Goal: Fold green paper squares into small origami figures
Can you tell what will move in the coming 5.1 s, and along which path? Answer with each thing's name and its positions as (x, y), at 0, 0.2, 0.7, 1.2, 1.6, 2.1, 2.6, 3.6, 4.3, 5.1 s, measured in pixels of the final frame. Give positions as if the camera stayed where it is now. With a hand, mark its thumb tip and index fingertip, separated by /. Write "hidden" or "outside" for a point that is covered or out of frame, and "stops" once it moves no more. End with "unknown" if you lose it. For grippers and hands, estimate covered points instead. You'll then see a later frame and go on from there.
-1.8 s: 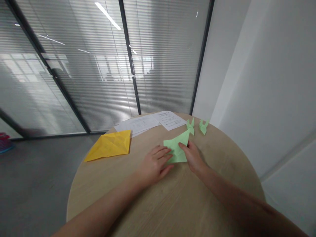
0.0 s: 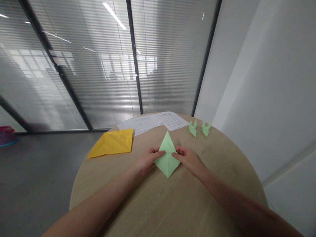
left hand: (167, 152)/(169, 153) (168, 153)/(168, 155) (162, 149)/(164, 149) (165, 152)/(166, 151) (166, 156)/(168, 153) (166, 152)/(166, 152) (164, 150)/(165, 150) (165, 150)/(165, 155) (164, 152)/(166, 148) (168, 156)/(168, 153)
right hand: (172, 154)/(171, 152) (172, 153)/(170, 152) (175, 155)/(171, 148) (175, 158)/(169, 153) (176, 158)/(170, 155) (177, 157)/(171, 152) (176, 148)/(176, 152) (171, 155)/(169, 156) (175, 149)/(172, 151) (171, 155)/(169, 152)

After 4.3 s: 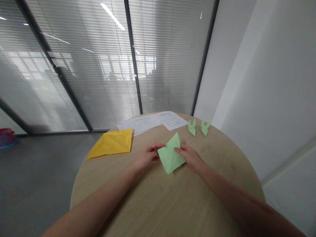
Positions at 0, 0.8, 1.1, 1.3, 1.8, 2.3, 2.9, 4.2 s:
large folded green paper: (171, 155) (172, 155) (170, 156) (170, 157) (164, 148) (165, 149) (163, 149) (160, 146)
left hand: (163, 152)/(165, 147) (167, 155)/(167, 152) (167, 154)/(165, 146) (168, 155)/(168, 156) (161, 145)/(162, 145) (163, 148)/(164, 148) (164, 149)/(164, 150) (162, 147)/(162, 148)
right hand: (174, 149)/(171, 150) (171, 154)/(169, 151) (170, 156)/(167, 153) (170, 156)/(167, 151) (171, 153)/(171, 151) (171, 152)/(174, 155) (171, 156)/(169, 153) (167, 161)/(168, 159)

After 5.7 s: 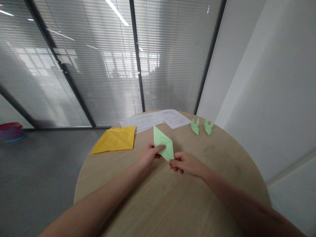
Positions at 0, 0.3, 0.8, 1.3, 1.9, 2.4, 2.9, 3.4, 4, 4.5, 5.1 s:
large folded green paper: (163, 144) (164, 146) (168, 155) (170, 151) stops
left hand: (166, 146)/(166, 147) (166, 145)/(166, 148) (171, 153)/(170, 157) (166, 147)/(166, 150) stops
right hand: (170, 162)/(172, 167) (168, 160)/(170, 163) (172, 153)/(173, 157) (174, 150)/(175, 152) (175, 149)/(174, 151) (176, 149)/(175, 147) (177, 148)/(178, 144) (177, 149)/(179, 147) (177, 149)/(177, 146) (177, 149)/(176, 147) (176, 149)/(175, 149)

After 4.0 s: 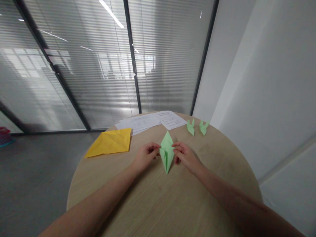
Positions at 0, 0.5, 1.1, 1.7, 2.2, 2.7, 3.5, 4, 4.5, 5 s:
left hand: (159, 151)/(161, 149) (161, 151)/(160, 150) (160, 151)/(160, 150) (158, 151)/(161, 150) (159, 151)/(161, 150) (160, 152)/(165, 150) (161, 152)/(161, 151) (162, 152)/(163, 145) (163, 153)/(164, 151) (165, 154)/(165, 154)
right hand: (173, 150)/(173, 148) (172, 151)/(172, 149) (172, 151)/(171, 150) (172, 152)/(171, 149) (172, 152)/(171, 149) (173, 152)/(170, 151) (172, 151)/(168, 148) (170, 152)/(169, 146) (168, 155)/(170, 153) (172, 154)/(169, 154)

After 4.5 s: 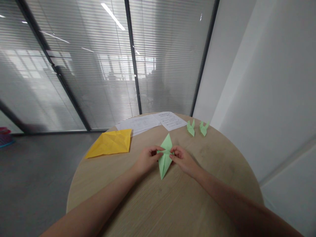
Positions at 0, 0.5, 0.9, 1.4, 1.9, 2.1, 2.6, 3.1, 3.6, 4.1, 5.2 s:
left hand: (163, 154)/(165, 152) (165, 155)/(165, 154) (165, 154)/(161, 141) (166, 154)/(163, 158) (166, 154)/(165, 157) (165, 150)/(164, 157) (164, 149)/(163, 157) (161, 150)/(162, 155) (161, 152)/(162, 157) (160, 148)/(158, 141) (159, 146)/(155, 146)
right hand: (169, 156)/(171, 154) (172, 155)/(169, 155) (170, 152)/(170, 153) (169, 154)/(168, 156) (169, 155)/(170, 158) (170, 152)/(171, 157) (171, 151)/(170, 156) (172, 152)/(170, 156) (174, 152)/(172, 157) (173, 148)/(171, 152) (168, 154)/(168, 159)

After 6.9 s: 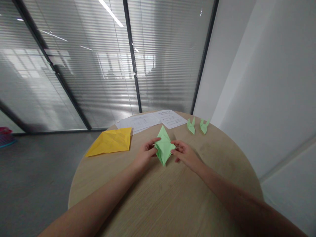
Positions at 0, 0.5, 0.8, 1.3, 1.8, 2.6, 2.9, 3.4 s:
large folded green paper: (164, 146) (164, 146) (164, 146) (166, 147) (167, 151) (169, 154) (167, 151) (164, 157)
left hand: (158, 151)/(161, 140) (156, 149)/(160, 138) (156, 148)/(160, 138) (158, 149)/(161, 139) (161, 150)/(165, 143) (164, 149)/(164, 140) (164, 148)/(160, 137) (166, 150)/(165, 147)
right hand: (171, 151)/(171, 144) (174, 149)/(171, 141) (174, 149)/(172, 141) (174, 152)/(171, 141) (172, 153)/(172, 147) (171, 151)/(169, 146) (178, 144)/(167, 146) (171, 150)/(166, 148)

